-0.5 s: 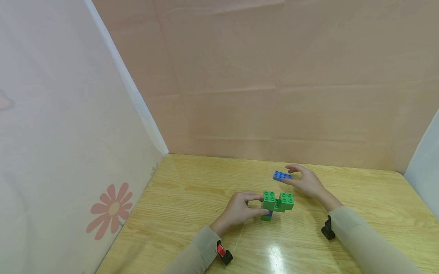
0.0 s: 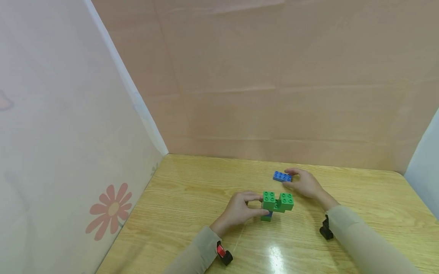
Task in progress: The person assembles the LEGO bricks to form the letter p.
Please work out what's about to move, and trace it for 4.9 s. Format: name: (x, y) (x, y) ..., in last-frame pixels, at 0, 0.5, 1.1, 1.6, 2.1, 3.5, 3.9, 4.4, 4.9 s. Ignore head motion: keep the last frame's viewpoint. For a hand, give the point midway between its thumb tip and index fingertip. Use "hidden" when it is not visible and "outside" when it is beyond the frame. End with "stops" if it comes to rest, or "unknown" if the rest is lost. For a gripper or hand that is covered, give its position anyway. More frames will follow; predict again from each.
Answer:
flat blue LEGO brick: (283, 177) (283, 177) (284, 174) (284, 171) (283, 169) (276, 191) stops
right hand: (289, 179) (290, 179) (292, 177) (292, 173) (291, 172) (285, 196) (285, 198) stops

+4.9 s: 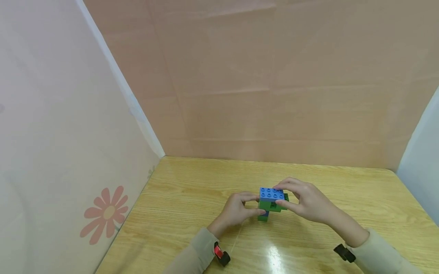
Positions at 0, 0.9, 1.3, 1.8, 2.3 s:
flat blue LEGO brick: (272, 194) (273, 194) (273, 194) (270, 176) (266, 176)
green and blue LEGO assembly: (268, 207) (269, 207) (270, 208) (267, 196) (263, 194)
left hand: (269, 207) (269, 211) (269, 211) (266, 198) (263, 194)
right hand: (280, 199) (289, 201) (292, 202) (288, 184) (282, 185)

